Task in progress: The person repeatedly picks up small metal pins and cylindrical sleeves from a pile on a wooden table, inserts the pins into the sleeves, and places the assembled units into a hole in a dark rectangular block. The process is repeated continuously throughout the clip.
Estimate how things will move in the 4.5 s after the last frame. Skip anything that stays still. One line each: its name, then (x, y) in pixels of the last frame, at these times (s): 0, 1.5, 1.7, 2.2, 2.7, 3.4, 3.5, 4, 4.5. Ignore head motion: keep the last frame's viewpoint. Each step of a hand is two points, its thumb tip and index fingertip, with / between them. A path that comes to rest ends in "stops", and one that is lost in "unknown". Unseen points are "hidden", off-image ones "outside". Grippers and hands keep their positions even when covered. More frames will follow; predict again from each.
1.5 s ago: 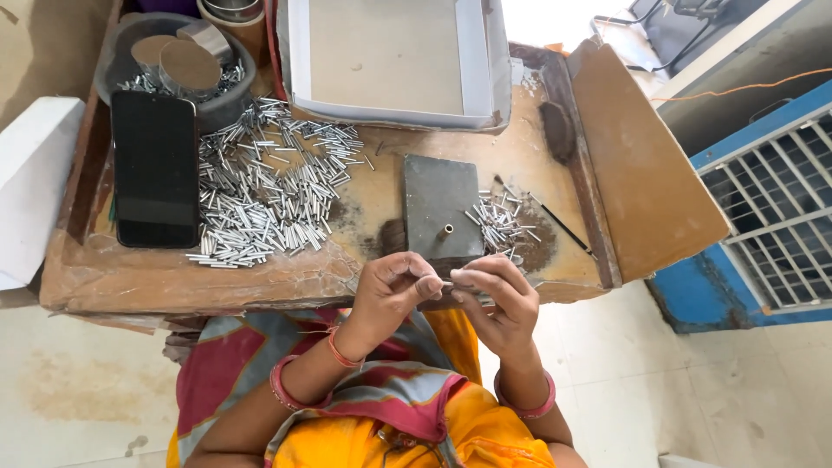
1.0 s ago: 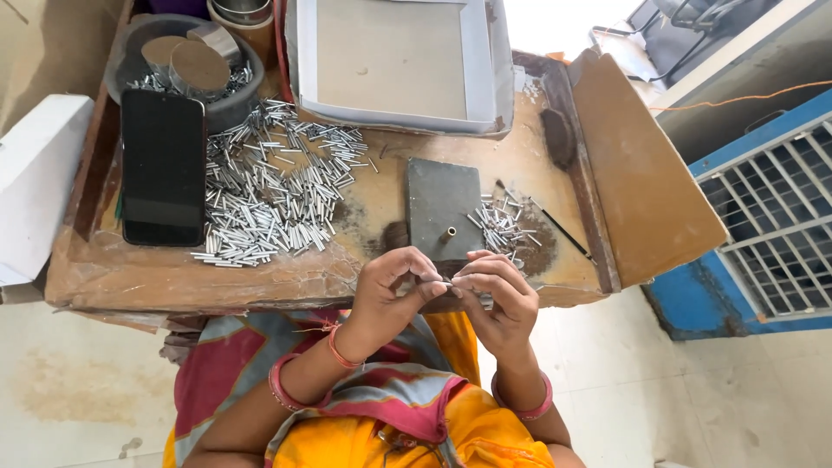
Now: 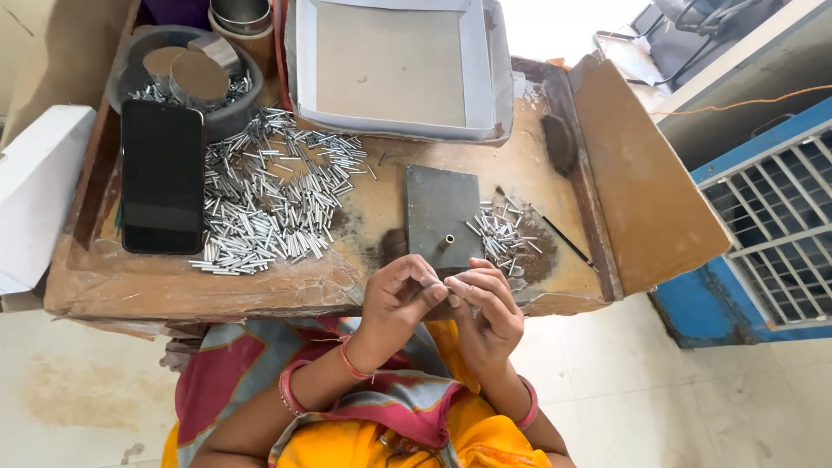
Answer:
left hand: (444, 289)/(432, 292) (465, 304)/(446, 295) (466, 306)/(448, 295) (466, 302)/(447, 294) (466, 302)/(448, 294) (463, 301)/(448, 292) (463, 300)/(449, 292) (465, 296)/(451, 288) (467, 293)/(451, 285)
right hand: (449, 291)/(452, 282) (460, 300)/(465, 296) (462, 301)/(467, 296) (461, 301)/(467, 295) stops

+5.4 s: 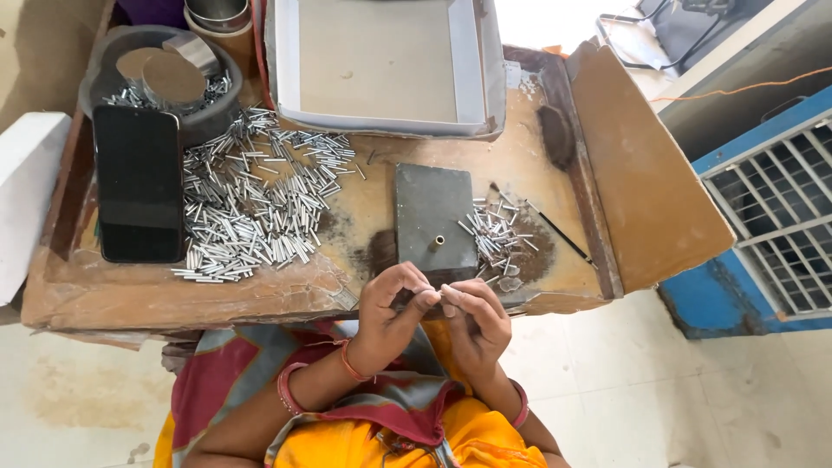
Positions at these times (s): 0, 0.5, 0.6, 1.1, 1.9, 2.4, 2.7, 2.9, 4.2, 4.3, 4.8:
small silver metal sleeve: (438, 292) (473, 247) hidden hidden hidden hidden hidden hidden hidden hidden hidden
left hand: (435, 292)/(425, 294) (408, 297)/(409, 240) (391, 288)/(390, 227) (371, 216)/(388, 207) (381, 270)/(377, 257) (409, 299)/(409, 292) (419, 290)/(413, 287) (417, 286)/(413, 291) (320, 247)/(324, 236) (323, 244)/(327, 232) (400, 279)/(411, 267)
right hand: (447, 300)/(446, 291) (483, 250)/(485, 245) (491, 242)/(498, 232) (388, 269)/(382, 259) (397, 267)/(397, 255) (428, 291)/(422, 287) (422, 300)/(429, 281) (426, 296)/(426, 286) (431, 293)/(433, 285) stops

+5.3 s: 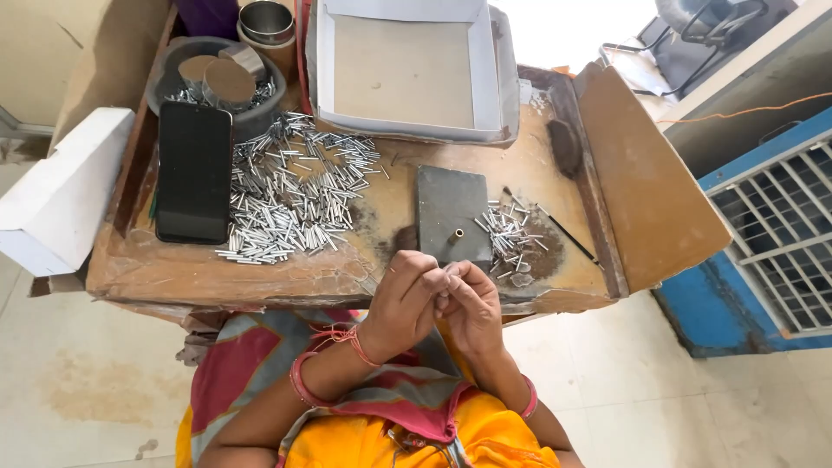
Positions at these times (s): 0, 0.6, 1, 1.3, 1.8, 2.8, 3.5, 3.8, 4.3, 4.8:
left hand: (441, 288)/(444, 273) (441, 287)/(437, 282) (444, 290)/(435, 288) (443, 292)/(435, 288) (444, 291)/(437, 288) (429, 283)/(417, 278) (381, 271)/(397, 247) (399, 270)/(398, 258) (420, 294)/(423, 279) (447, 273)/(448, 276)
right hand: (456, 278)/(452, 277) (466, 292)/(465, 285) (465, 291)/(465, 288) (460, 292)/(458, 288) (460, 295)/(465, 271) (445, 283)/(441, 271) (411, 268)/(407, 255) (413, 268)/(410, 258) (439, 286)/(432, 283) (458, 282)/(457, 271)

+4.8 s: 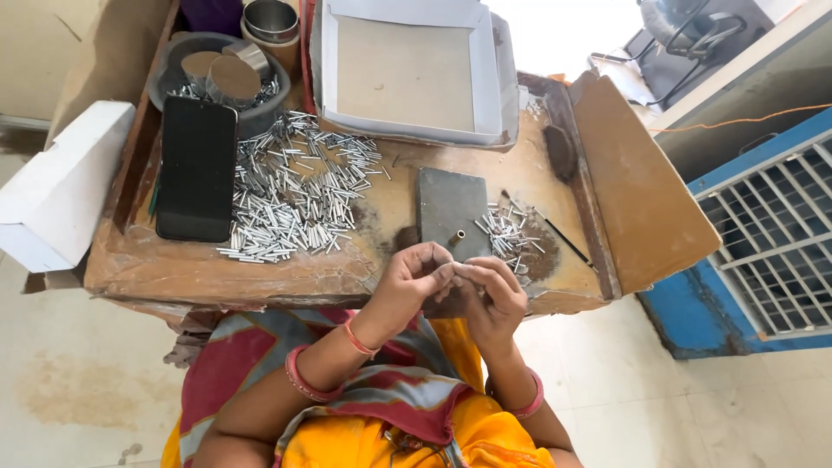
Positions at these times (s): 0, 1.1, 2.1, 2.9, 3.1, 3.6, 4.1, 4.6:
left hand: (452, 271)/(453, 273) (455, 249)/(452, 234) (451, 250)/(447, 237) (457, 256)/(451, 255) (455, 266)/(448, 263) (405, 263)/(405, 253) (368, 243)/(380, 225) (446, 273)/(451, 262)
right hand: (463, 279)/(463, 269) (466, 247)/(465, 219) (462, 233)/(463, 225) (500, 259)/(497, 258) (468, 279)/(474, 263) (451, 282)/(449, 274) (447, 277)/(447, 271) (464, 263)/(457, 262)

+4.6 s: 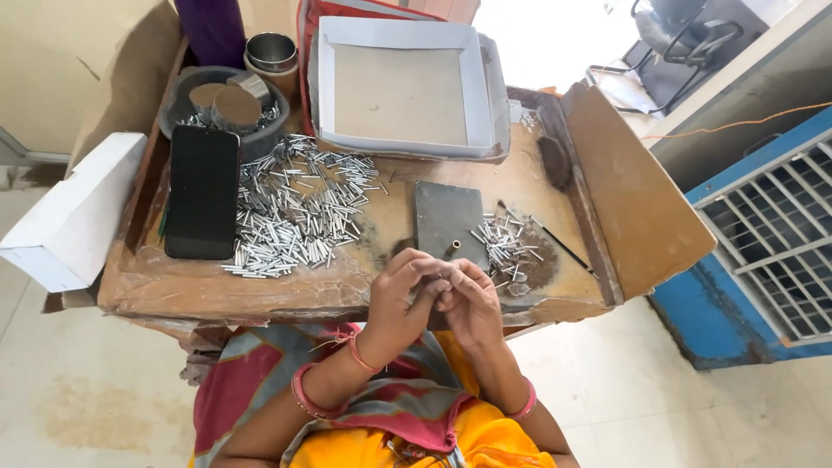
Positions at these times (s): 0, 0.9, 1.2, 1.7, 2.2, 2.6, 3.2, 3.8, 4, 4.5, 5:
small silver metal sleeve: (442, 273) (450, 279) (456, 290) (461, 291) (462, 295) (462, 293) (465, 290) stops
left hand: (439, 280)/(443, 269) (443, 289)/(440, 282) (450, 293)/(440, 289) (456, 295)/(447, 293) (454, 295)/(448, 294) (456, 293)/(448, 295) (458, 290)/(448, 296) (462, 293)/(452, 291) (464, 296)/(454, 292) (468, 297)/(456, 292) (471, 297)/(458, 290)
right hand: (461, 271)/(453, 271) (479, 296)/(477, 288) (475, 296)/(471, 289) (468, 299)/(470, 289) (468, 303)/(475, 280) (471, 299)/(468, 286) (477, 297)/(475, 287) (471, 297)/(471, 284) (471, 297)/(471, 287) stops

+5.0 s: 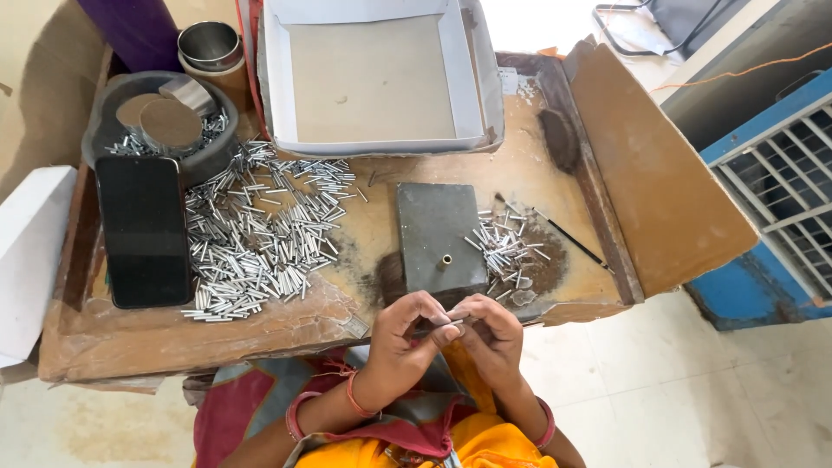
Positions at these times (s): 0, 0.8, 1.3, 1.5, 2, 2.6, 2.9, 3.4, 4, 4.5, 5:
small silver metal sleeve: (456, 322) (458, 323) (460, 323) (461, 324) (463, 326) (463, 329) (463, 330) (463, 335) (460, 339) (452, 334) (449, 336)

